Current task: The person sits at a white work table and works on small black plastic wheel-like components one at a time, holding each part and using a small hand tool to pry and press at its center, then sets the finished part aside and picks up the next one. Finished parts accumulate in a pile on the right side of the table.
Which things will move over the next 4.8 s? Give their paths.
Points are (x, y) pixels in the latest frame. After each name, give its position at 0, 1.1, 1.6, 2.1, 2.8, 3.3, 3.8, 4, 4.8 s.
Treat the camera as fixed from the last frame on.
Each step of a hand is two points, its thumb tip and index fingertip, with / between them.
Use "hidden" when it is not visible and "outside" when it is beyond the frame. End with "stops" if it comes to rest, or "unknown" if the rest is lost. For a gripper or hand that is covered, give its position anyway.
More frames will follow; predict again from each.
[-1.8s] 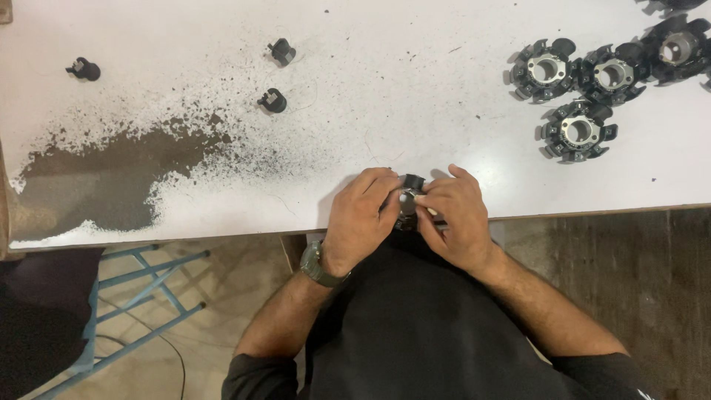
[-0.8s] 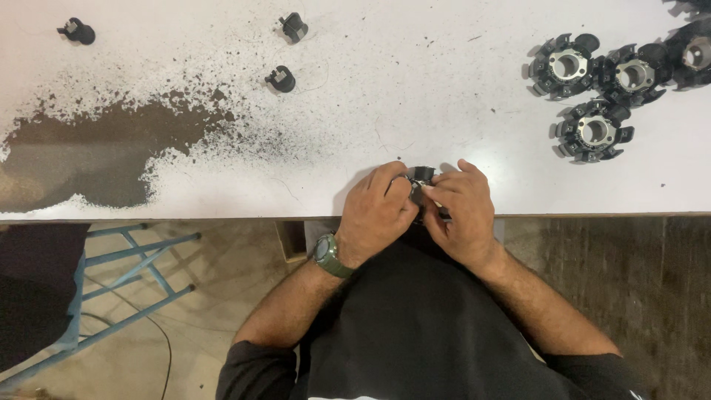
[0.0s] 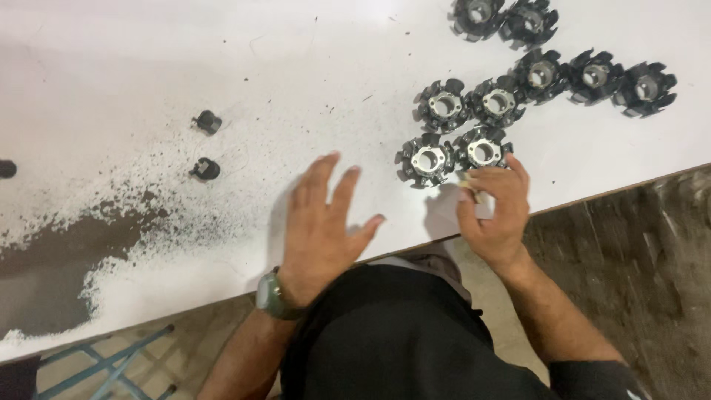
small blade tool with cream taped handle: (471, 187) (537, 164) (537, 164) (537, 164) (537, 164) (537, 164) (537, 164) (537, 164) (297, 242)
black wheel-like stator with metal hub: (427, 161) (479, 120) (493, 135) (512, 226) outside outside outside hidden hidden
black wheel-like stator with metal hub: (483, 152) (615, 119) (576, 98) (680, 138) outside outside outside hidden hidden
black wheel-like stator with metal hub: (443, 107) (490, 119) (508, 136) (519, 234) outside outside outside hidden hidden
black wheel-like stator with metal hub: (498, 103) (500, 122) (515, 142) (519, 245) outside outside outside hidden hidden
black wheel-like stator with metal hub: (541, 76) (541, 76) (541, 76) (541, 76) (541, 76) (627, 59) (665, 9) hidden hidden
black wheel-like stator with metal hub: (594, 77) (594, 77) (581, 97) (665, 139) outside outside outside hidden hidden
black wheel-like stator with metal hub: (647, 89) (613, 121) (575, 99) (671, 139) outside outside outside hidden hidden
black wheel-like stator with metal hub: (477, 14) (477, 14) (477, 14) (477, 14) (469, 36) (554, 33) (656, 16) hidden hidden
black wheel-like stator with metal hub: (529, 22) (529, 22) (529, 22) (529, 22) (529, 22) (535, 52) (628, 35) hidden hidden
left hand: (375, 219)/(351, 170) (468, 157)/(476, 95) (472, 182)/(493, 127) (458, 275)/(500, 241) (447, 92)/(482, 12) (536, 68)/(532, 17) (495, 175)/(525, 156) (452, 150)/(464, 124) (151, 104)/(140, 80)
right hand: (467, 191)/(473, 182) (569, 148)/(603, 126) (532, 129)/(563, 104) (624, 150)/(668, 141) (560, 129)/(586, 110) (536, 93)/(594, 54) (592, 64)/(655, 16) (567, 121)/(598, 104) (327, 242)/(327, 233)

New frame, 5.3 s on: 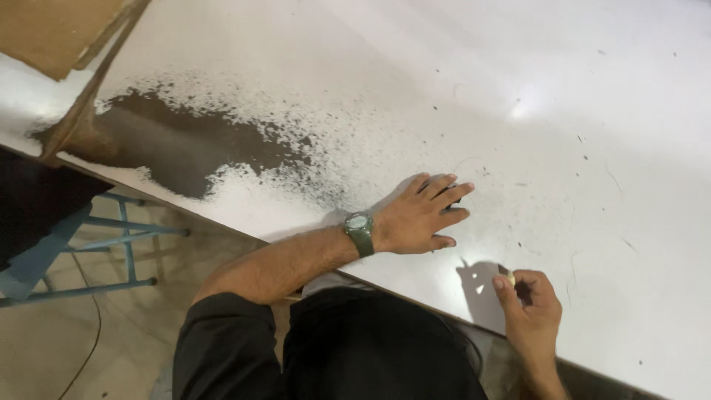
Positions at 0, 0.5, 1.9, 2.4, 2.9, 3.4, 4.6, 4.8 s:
small blade tool with cream taped handle: (507, 274) (502, 281) (609, 310) (460, 304) (458, 309) (448, 313) (476, 278) (475, 280)
small black plastic coil bobbin: hidden (431, 230) (443, 278) (445, 283) (443, 284) (440, 286) stops
small black plastic coil bobbin: (407, 186) (444, 210) (462, 216) stops
small black plastic coil bobbin: (450, 198) (473, 200) stops
left hand: (447, 246)/(463, 212) (441, 242)/(420, 218) (430, 289)/(429, 279) (430, 292)/(433, 284) (431, 296)/(434, 290) (426, 292)/(428, 285) (434, 295)/(443, 274) (435, 293)/(439, 277)
right hand: (497, 280)/(505, 281) (484, 282)/(501, 275) (565, 316)/(582, 317) (445, 307)/(454, 302) (439, 307)/(447, 304) (433, 314)/(442, 316) (431, 299)/(448, 282) (431, 299)/(447, 284)

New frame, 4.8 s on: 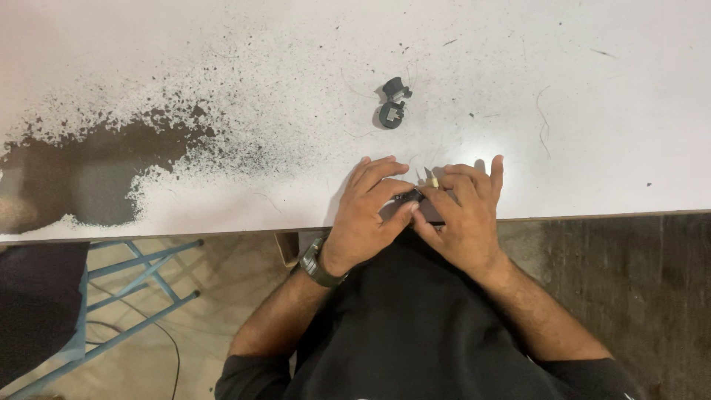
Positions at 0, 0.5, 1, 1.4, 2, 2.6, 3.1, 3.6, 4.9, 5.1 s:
small blade tool with cream taped handle: (432, 179) (428, 179) (431, 180) (431, 179) (438, 178) (429, 222) (429, 225) (461, 159) (435, 166) (429, 158)
small black plastic coil bobbin: (409, 197) (413, 198) (414, 197) (414, 199) (415, 199) (416, 205) (418, 206) (530, 84) stops
small black plastic coil bobbin: (391, 114) (391, 114) (391, 114) (391, 114) (391, 114) (391, 114) (391, 114) (389, 110) (401, 183) (407, 184)
left hand: (411, 206)/(409, 189) (391, 206)/(395, 182) (393, 207)/(393, 200) (397, 200)/(396, 191) (399, 207)/(392, 202) (409, 213)/(401, 209) (410, 218)/(404, 214) (405, 127)/(378, 97) (397, 201)/(399, 183) (397, 197)/(401, 180)
right hand: (415, 212)/(423, 190) (409, 213)/(419, 191) (412, 213)/(422, 193) (413, 214)/(420, 193) (419, 212)/(426, 189) (427, 222)/(431, 215) (428, 222)/(428, 215) (464, 177)/(454, 170) (411, 206)/(423, 177) (413, 200)/(419, 168)

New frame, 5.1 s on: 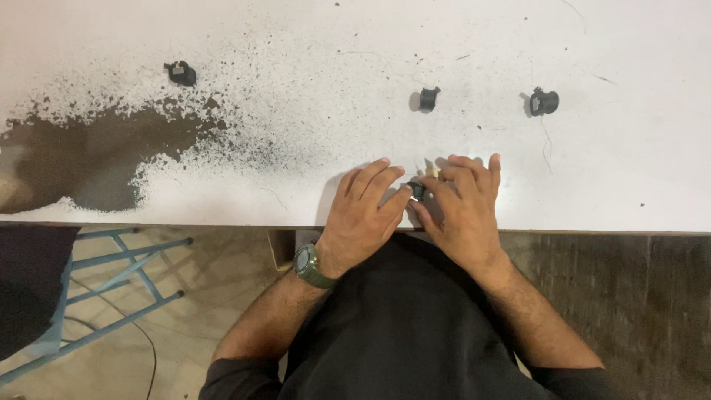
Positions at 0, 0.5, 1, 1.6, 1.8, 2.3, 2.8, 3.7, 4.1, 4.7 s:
small blade tool with cream taped handle: (433, 169) (448, 202) (430, 216) (430, 221) (424, 220) (424, 219) (417, 202) (425, 180) (419, 182) (411, 190)
small black plastic coil bobbin: (414, 191) (414, 194) (416, 195) (414, 197) (413, 196) (411, 194) (411, 191) (410, 199) (410, 204) (403, 212)
left hand: (401, 204)/(406, 188) (406, 212)/(404, 202) (407, 214)/(407, 206) (403, 210)/(402, 205) (403, 212)/(402, 205) (399, 210)/(404, 199) (391, 209)/(393, 195) (389, 208)/(392, 200) (400, 201)/(400, 192) (392, 198)/(391, 189)
right hand: (415, 209)/(423, 177) (433, 218)/(435, 210) (426, 219)/(428, 210) (426, 221)/(427, 213) (424, 222)/(424, 219) (422, 216)/(418, 210) (423, 212)/(416, 209) (407, 212)/(416, 189) (408, 218)/(414, 194) (403, 226)/(408, 205)

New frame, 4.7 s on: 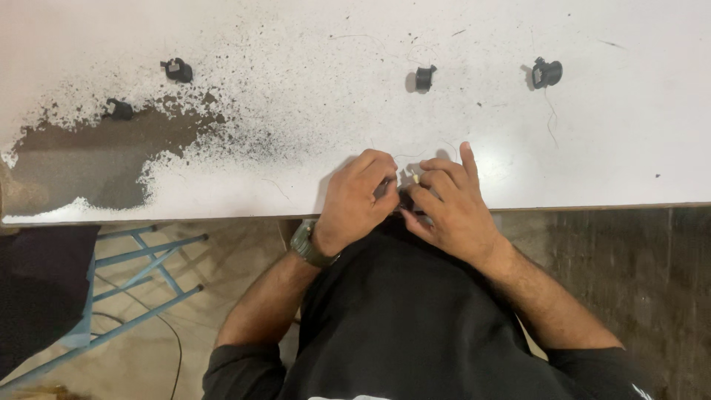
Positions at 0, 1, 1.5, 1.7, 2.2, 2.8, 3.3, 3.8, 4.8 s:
small blade tool with cream taped handle: (414, 176) (424, 169) (442, 169) (437, 211) (440, 213) (514, 153) (490, 152) (430, 165) (429, 211)
small black plastic coil bobbin: (405, 198) (414, 192) (419, 188) (424, 188) (426, 190) (496, 127) (564, 81) stops
small black plastic coil bobbin: (424, 78) (424, 78) (424, 78) (424, 78) (424, 78) (424, 78) (421, 116) (420, 189) (409, 189)
left hand: (394, 184)/(393, 175) (403, 200)/(403, 191) (406, 195)/(398, 190) (413, 196)/(404, 193) (417, 198)/(408, 195) (456, 227)/(451, 210) (421, 127)/(423, 108) (410, 201)/(415, 180) (404, 206)/(405, 199)
right hand: (408, 212)/(411, 190) (412, 206)/(418, 182) (428, 199)/(433, 184) (432, 210)/(436, 203) (434, 211)/(439, 204) (504, 164)/(511, 154) (489, 171)/(478, 162) (417, 202)/(422, 171) (422, 210)/(423, 203)

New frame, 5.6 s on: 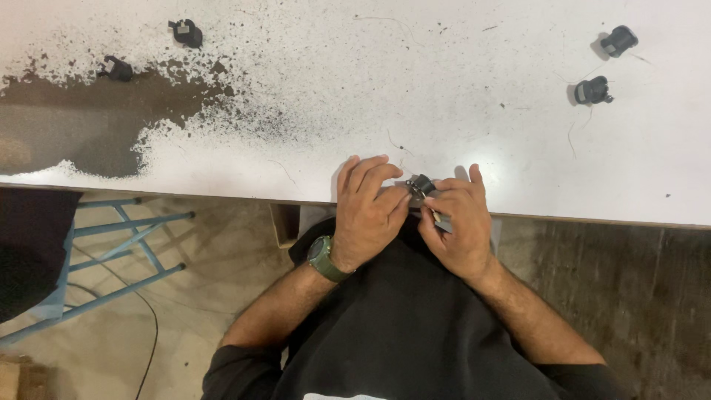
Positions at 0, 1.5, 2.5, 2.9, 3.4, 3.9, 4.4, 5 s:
small blade tool with cream taped handle: (431, 209) (429, 205) (442, 156) (434, 165) (436, 166) (438, 216) (465, 190) (335, 236)
small black plastic coil bobbin: (421, 184) (418, 184) (421, 179) (421, 182) (420, 185) (427, 192) (453, 176) (660, 68)
left hand: (406, 197)/(403, 193) (405, 194)/(406, 187) (403, 187)/(400, 170) (397, 190)/(398, 182) (402, 187)/(397, 181) (416, 205)/(405, 199) (426, 199)/(423, 187) outside
right hand: (425, 208)/(429, 202) (427, 209)/(428, 205) (423, 194)/(431, 166) (415, 197)/(426, 173) (418, 199)/(426, 175) (432, 212)/(438, 208) (467, 189)/(471, 183) (345, 236)/(344, 227)

